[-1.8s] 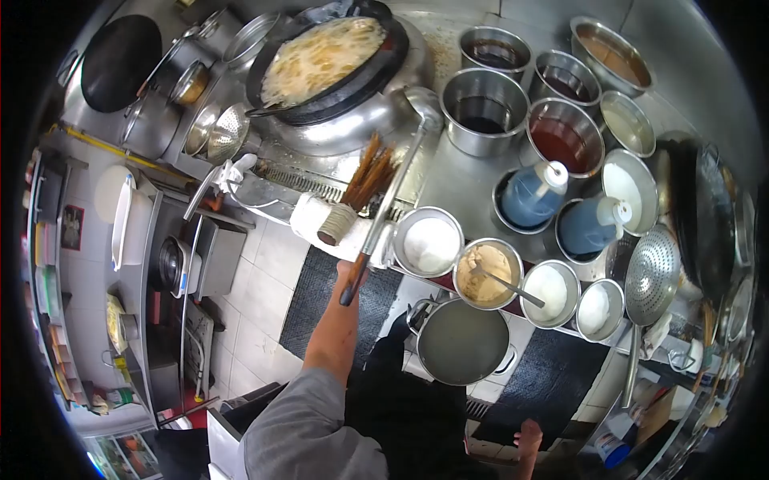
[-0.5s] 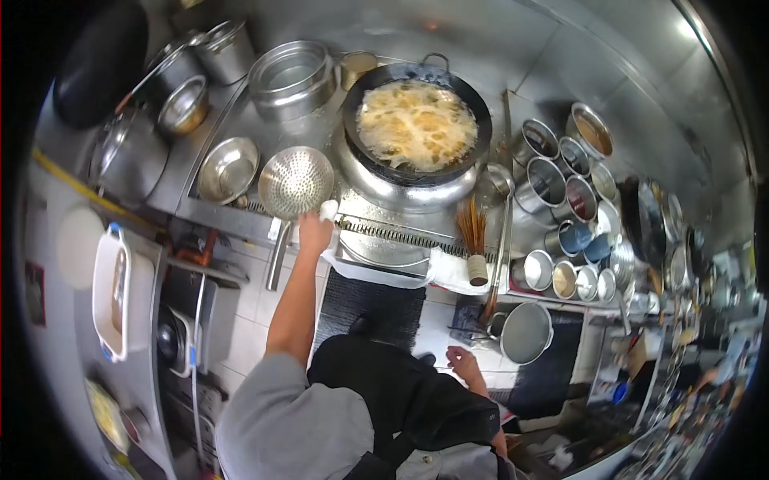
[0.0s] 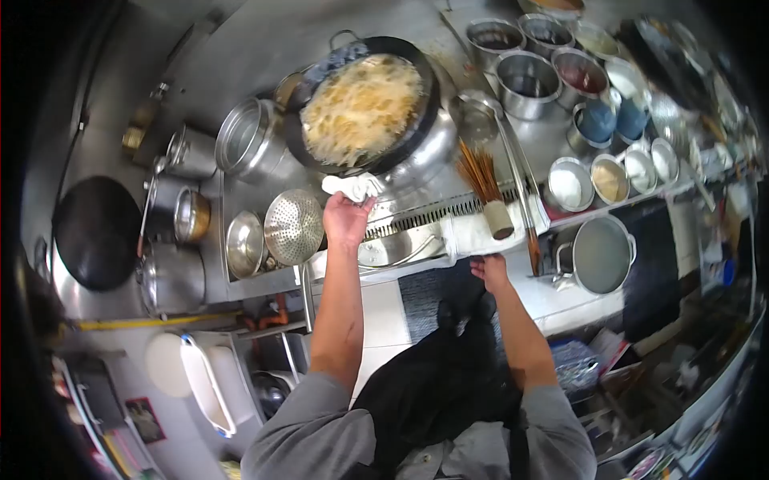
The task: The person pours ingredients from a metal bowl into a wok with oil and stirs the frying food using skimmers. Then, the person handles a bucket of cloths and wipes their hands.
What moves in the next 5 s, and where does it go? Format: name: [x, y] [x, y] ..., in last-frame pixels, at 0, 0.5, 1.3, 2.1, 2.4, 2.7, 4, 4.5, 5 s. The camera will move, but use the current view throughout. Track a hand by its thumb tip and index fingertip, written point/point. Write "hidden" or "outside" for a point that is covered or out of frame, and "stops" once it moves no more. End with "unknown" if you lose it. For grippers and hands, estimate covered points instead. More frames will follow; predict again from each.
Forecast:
white cloth: [352, 186] [348, 179] [343, 176] [361, 181] [357, 186] [349, 178] [338, 169] stops
left hand: [338, 191]/[348, 183] [328, 167]/[347, 160] [327, 167]/[345, 161] [345, 170]/[353, 165] [336, 176]/[347, 172] [336, 171]/[346, 167] [321, 156]/[337, 152] stops
right hand: [484, 249]/[480, 250] [484, 246]/[479, 244] [496, 256]/[497, 255] [507, 325]/[508, 319] [499, 328]/[500, 321] [494, 319]/[493, 313] [497, 246]/[490, 243] stops

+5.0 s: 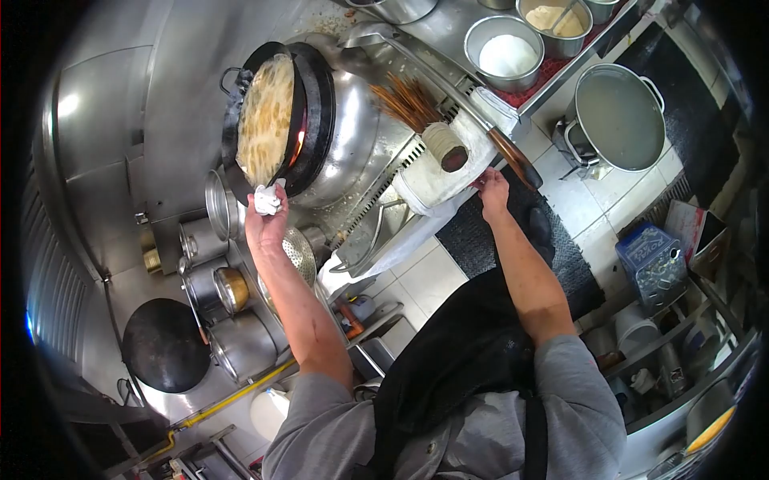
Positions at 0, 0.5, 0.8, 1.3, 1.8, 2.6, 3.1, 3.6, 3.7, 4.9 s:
white cloth: [267, 200] [269, 200] [270, 199] [282, 201] [277, 203] [262, 215] [275, 326] [294, 299] [309, 288] hidden
left hand: [248, 196]/[261, 184] [247, 196]/[262, 184] [250, 196]/[265, 184] [270, 192]/[278, 184] [279, 183]/[293, 182] [270, 185]/[292, 188] [309, 302]/[306, 296] [326, 281]/[322, 274] [325, 275]/[323, 272] unknown
right hand: [489, 168]/[479, 171] [488, 168]/[479, 168] [489, 168]/[479, 168] [540, 204]/[534, 210] [563, 232]/[561, 238] [553, 254]/[558, 251] [568, 294]/[575, 286] [569, 294]/[576, 281] [585, 304]/[589, 299] unknown

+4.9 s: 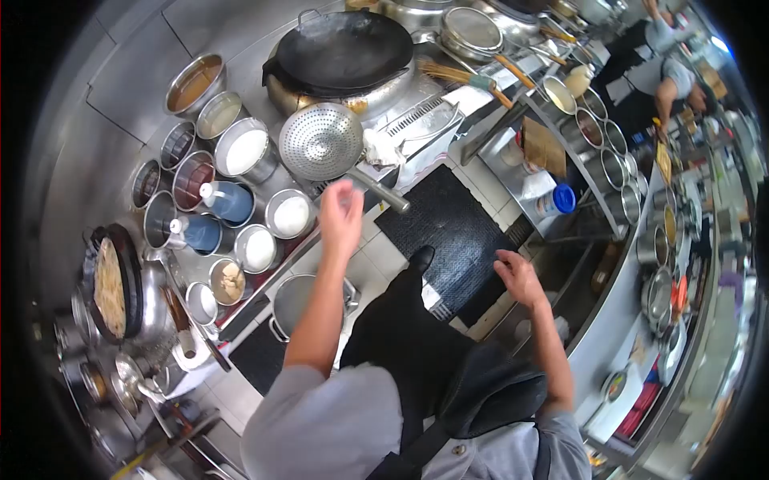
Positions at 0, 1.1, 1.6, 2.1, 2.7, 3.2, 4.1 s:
off-white cloth: [382, 148] [461, 115] [387, 141] [387, 152] stops
fine mesh strainer with metal handle: [473, 30] [473, 30] [474, 29] outside [365, 9] [330, 133] [324, 136]
wire skimmer with wooden handle: [467, 40] [467, 40] [467, 40] [470, 35] [356, 32] [340, 138] [334, 145]
left hand: [361, 195]/[350, 188] [454, 110]/[435, 115] [411, 140]/[393, 136] [527, 62]/[525, 67] [480, 60]/[473, 65] [429, 162]/[426, 169] [467, 47]/[456, 48]
right hand: [499, 264]/[501, 252] [538, 89]/[526, 82] [522, 78]/[521, 76] [551, 45]/[548, 44] [495, 46]/[482, 43] [442, 106]/[434, 111] [508, 46]/[507, 46]

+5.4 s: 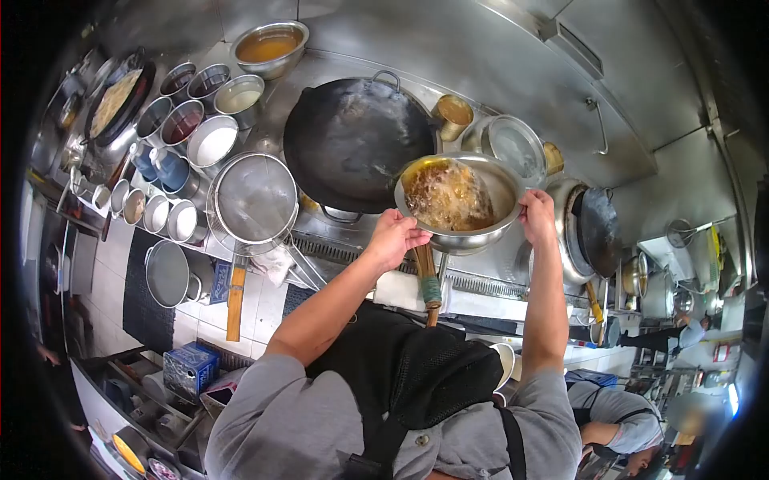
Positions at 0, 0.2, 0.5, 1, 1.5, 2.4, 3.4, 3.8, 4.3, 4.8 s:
wide steel bowl: [460, 200] [456, 199] [451, 194] [449, 185] [446, 172] [421, 134] [504, 246] stops
fried food pieces: [448, 197] [441, 194] [429, 187] [421, 184] [373, 163] [360, 146] stops
left hand: [415, 219]/[412, 216] [405, 216]/[404, 214] [397, 214]/[399, 215] [394, 209]/[397, 213] [396, 209]/[399, 213] [408, 190]/[409, 189] [474, 251]/[471, 253] [333, 219]/[343, 229] [342, 213]/[357, 221] [281, 261]/[268, 256]
right hand: [522, 197]/[521, 195] [515, 188]/[515, 188] [508, 177]/[507, 176] [503, 166]/[502, 167] [486, 139]/[491, 145] [394, 87]/[406, 77] [524, 278]/[526, 277] [520, 279]/[529, 276] [504, 285]/[510, 279] [387, 287]/[387, 275]

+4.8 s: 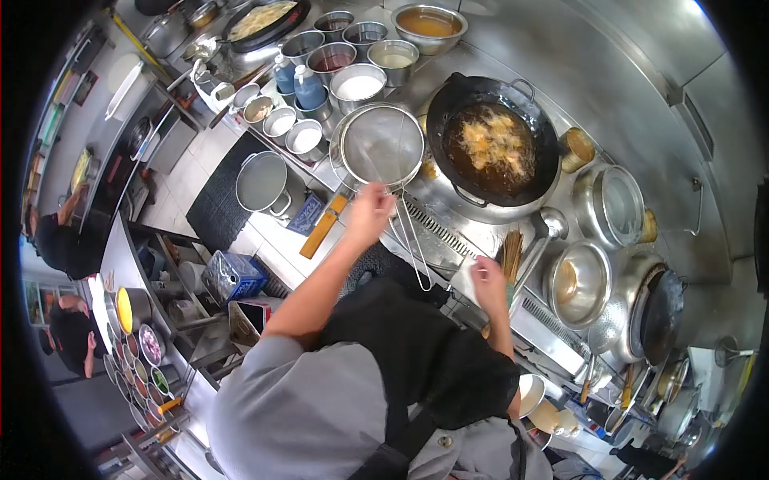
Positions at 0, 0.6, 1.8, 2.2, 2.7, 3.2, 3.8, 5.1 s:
fine mesh strainer with metal handle: [382, 146] [377, 144] [533, 149] [516, 130] [507, 125] [519, 133] [621, 260] [588, 277]
wire skimmer with wooden handle: [369, 160] [365, 153] [470, 104] [464, 98] [457, 85] [451, 83] [581, 264] [583, 289]
left hand: [393, 199]/[383, 190] [325, 234]/[321, 222] [428, 179]/[423, 162] [424, 186]/[417, 166] [427, 185]/[419, 168] [431, 188]/[419, 171] [526, 311]/[527, 298] [363, 229]/[360, 230]
right hand: [474, 268]/[478, 258] [407, 252]/[415, 242] [521, 231]/[522, 224] [521, 242]/[525, 232] [526, 255]/[531, 243] [528, 266]/[534, 254] [547, 341]/[552, 336] [515, 302]/[523, 299]

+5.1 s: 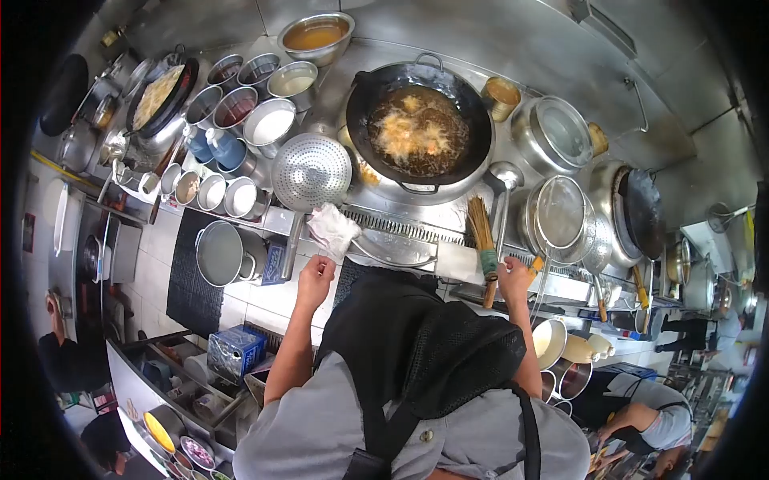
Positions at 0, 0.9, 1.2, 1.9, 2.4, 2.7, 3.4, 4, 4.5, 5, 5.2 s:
off-white cloth: [333, 229] [333, 223] [351, 226] [369, 229] [363, 222] [388, 232] [344, 239] [412, 200] [412, 199] [415, 200] [424, 204]
left hand: [333, 263]/[331, 265] [327, 237]/[333, 224] [342, 235]/[354, 199] [351, 230]/[355, 217] [334, 197]/[377, 196] [372, 202]/[400, 210] [333, 220]/[348, 230] [412, 178]/[416, 190] [413, 182]/[415, 188] [416, 184]/[422, 192] [422, 185]/[432, 192]
right hand: [502, 265]/[508, 260] [401, 273]/[401, 257] [353, 237]/[358, 210] [381, 220]/[387, 221] [409, 171]/[400, 156] [405, 181]/[394, 174] [482, 303]/[482, 302] [448, 309]/[450, 308] [450, 304]/[450, 305] [448, 313]/[445, 315] [444, 307]/[441, 308]

